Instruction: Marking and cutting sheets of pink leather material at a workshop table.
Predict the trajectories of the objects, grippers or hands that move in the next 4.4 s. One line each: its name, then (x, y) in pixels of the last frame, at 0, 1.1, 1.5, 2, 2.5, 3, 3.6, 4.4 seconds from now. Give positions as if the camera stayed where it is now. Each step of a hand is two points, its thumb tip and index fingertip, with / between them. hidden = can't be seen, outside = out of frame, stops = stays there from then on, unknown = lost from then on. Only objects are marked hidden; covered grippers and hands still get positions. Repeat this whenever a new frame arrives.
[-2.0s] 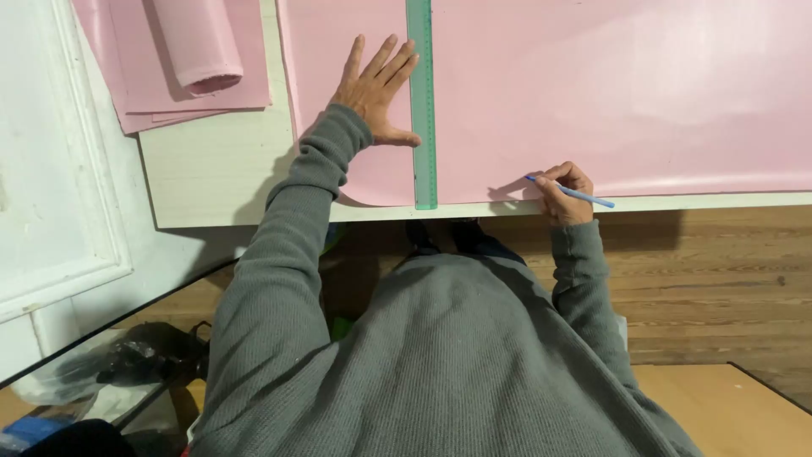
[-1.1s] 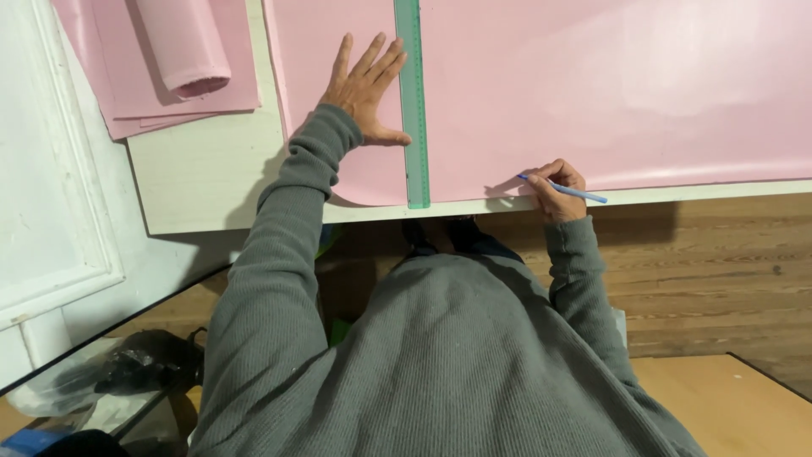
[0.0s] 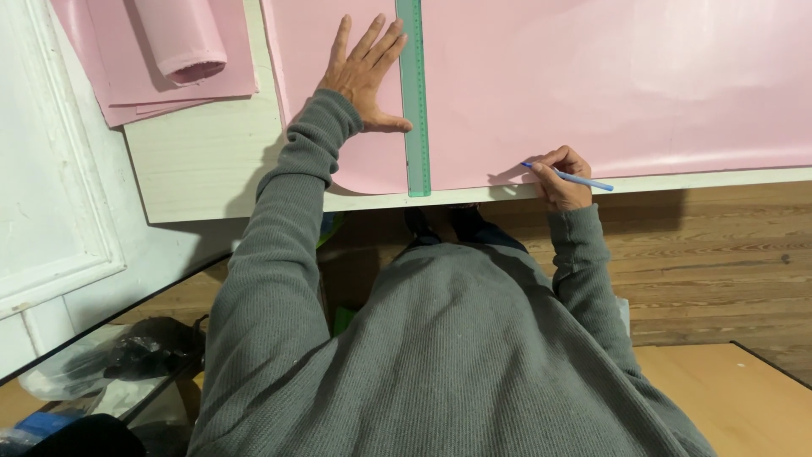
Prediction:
green straight ruler: (414, 81) (414, 80) (412, 78) (407, 66) (404, 70) (409, 82) (329, 112) (296, 106)
blue ballpoint pen: (568, 176) (568, 176) (564, 164) outside outside (450, 212) (509, 229) (424, 216)
left hand: (407, 135)/(402, 37) (407, 135)/(402, 36) (406, 135)/(402, 37) (405, 136)/(399, 40) (403, 137)/(397, 42) (406, 135)/(401, 39) (336, 175)/(317, 84) (299, 194)/(280, 175)
right hand: (536, 164)/(547, 164) (536, 163)/(547, 163) (533, 153)/(543, 154) outside outside (439, 208)/(450, 204) (490, 216)/(497, 212) (418, 238)/(419, 210)

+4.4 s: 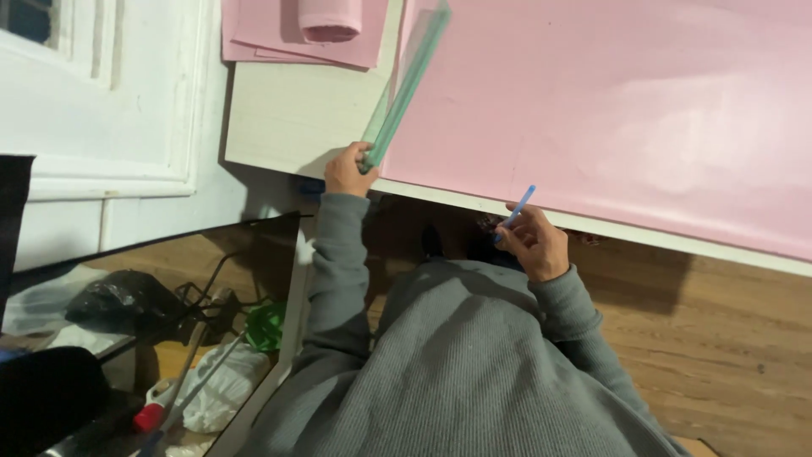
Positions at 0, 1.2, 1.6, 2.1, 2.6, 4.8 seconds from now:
green straight ruler: (406, 86) (320, 113) (323, 112) (301, 142) (302, 133) hidden
blue ballpoint pen: (515, 213) (363, 126) (352, 117) (331, 124) (339, 115) hidden
left hand: (377, 169)/(365, 146) (353, 142)/(345, 136) (342, 130)/(331, 114) (310, 145)/(306, 135) (317, 133)/(313, 126) outside
right hand: (501, 233)/(513, 206) (420, 193)/(408, 166) (503, 229)/(506, 224) (556, 227)/(562, 223) (554, 232)/(560, 227) unknown

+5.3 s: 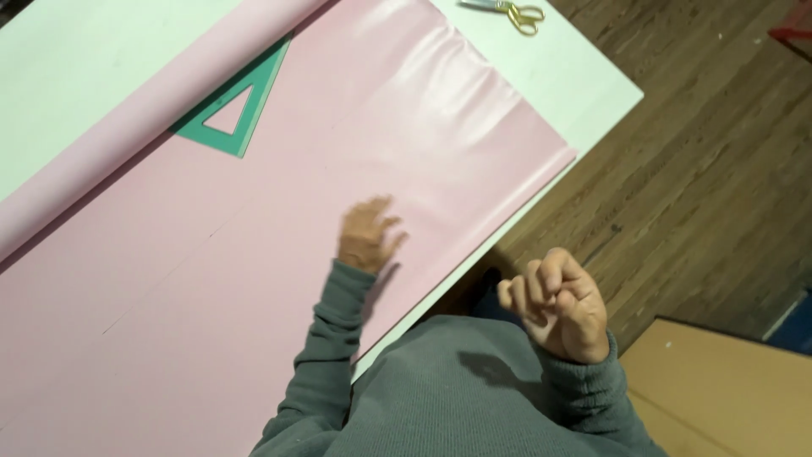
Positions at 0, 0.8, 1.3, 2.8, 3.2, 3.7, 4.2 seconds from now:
gold-handled scissors: (504, 9) (504, 9) (502, 9) (566, 27) (563, 31) (564, 30) (561, 38)
large pink leather sheet: (216, 267) (216, 267) (216, 267) (319, 209) (321, 209) stops
left hand: (405, 234)/(396, 221) (559, 172)/(555, 168) (569, 161)/(555, 163) (568, 161)/(557, 154) (565, 159)/(567, 128) stops
right hand: (572, 296)/(558, 292) (554, 39)/(553, 28) (528, 25)/(530, 18) (563, 32)/(547, 54) (557, 39)/(547, 61) (555, 38)/(546, 57) (550, 45)/(543, 62)

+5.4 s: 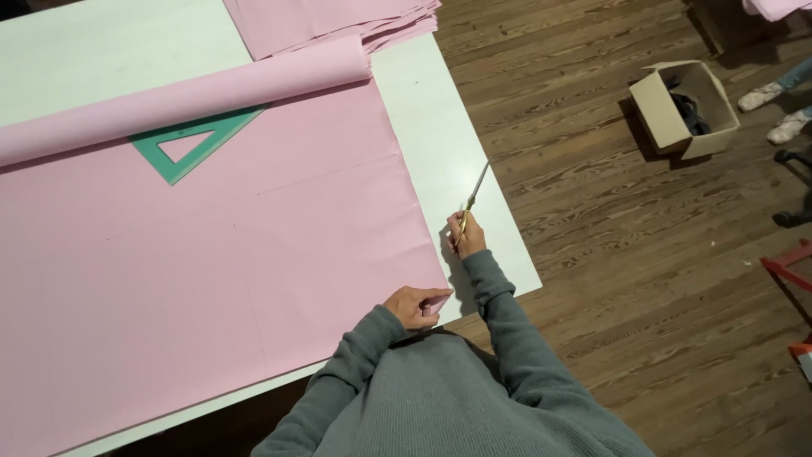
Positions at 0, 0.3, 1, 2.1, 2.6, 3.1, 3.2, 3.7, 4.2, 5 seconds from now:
gold-handled scissors: (471, 203) (468, 201) (466, 200) (465, 202) (464, 202) (464, 202) (465, 202) (463, 201) (466, 210) (512, 177)
left hand: (436, 314)/(451, 289) (440, 314)/(448, 292) (437, 322)/(435, 307) (436, 323)/(434, 307) (436, 322)/(434, 307) (436, 322)/(434, 307) (436, 322)/(434, 307) (435, 322)/(432, 307) (445, 321)/(439, 303) (445, 228)/(447, 247)
right hand: (449, 217)/(451, 221) (448, 217)/(451, 224) (447, 218)/(451, 227) (447, 218)/(450, 227) (446, 217)/(450, 227) (447, 218)/(450, 227) (447, 218)/(450, 228) (445, 218)/(449, 227) (462, 222)/(459, 235) (525, 168)/(528, 198)

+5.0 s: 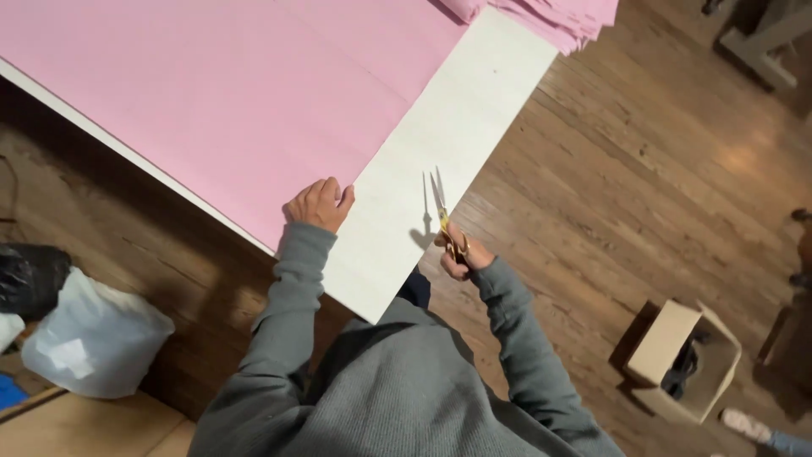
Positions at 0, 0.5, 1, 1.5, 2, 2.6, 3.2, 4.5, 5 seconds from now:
gold-handled scissors: (444, 218) (449, 140) (450, 102) (440, 93) (440, 97) (439, 100) (438, 103) (429, 95) (422, 89)
large pink leather sheet: (241, 83) (241, 83) (241, 83) (285, 76) (289, 80) (305, 95) stops
left hand: (348, 187)/(330, 202) (371, 161)/(361, 178) (423, 92)/(415, 86) (415, 88)/(415, 85) (414, 90)/(414, 85) (413, 92)/(413, 85) (412, 96)/(411, 92) stops
right hand: (458, 223)/(437, 249) (460, 131)/(457, 167) (457, 92)/(467, 124) (449, 89)/(459, 117) (451, 95)/(460, 124) (449, 98)/(454, 129) (448, 104)/(453, 131) (435, 91)/(443, 124) (428, 81)/(438, 118)

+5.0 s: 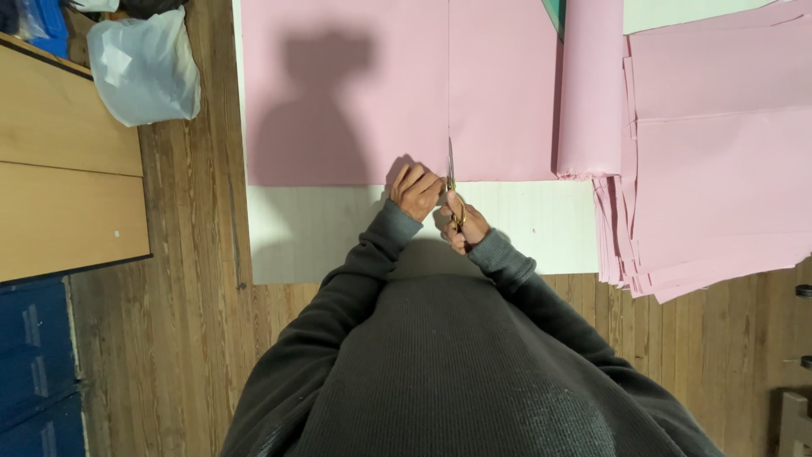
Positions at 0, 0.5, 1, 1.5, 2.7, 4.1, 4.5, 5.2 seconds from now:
gold-handled scissors: (452, 185) (454, 171) (454, 154) (454, 140) (455, 100) (453, 46) (455, 26) (452, 6)
large pink leather sheet: (402, 86) (404, 82) (402, 80) (402, 79) (403, 71) (402, 60) (403, 58) (400, 49)
right hand: (455, 188)/(443, 215) (460, 170)/(452, 203) (459, 154)/(452, 184) (458, 141)/(452, 173) (459, 98)/(452, 133) (456, 43)/(454, 82) (457, 21)/(455, 63) outside/(453, 41)

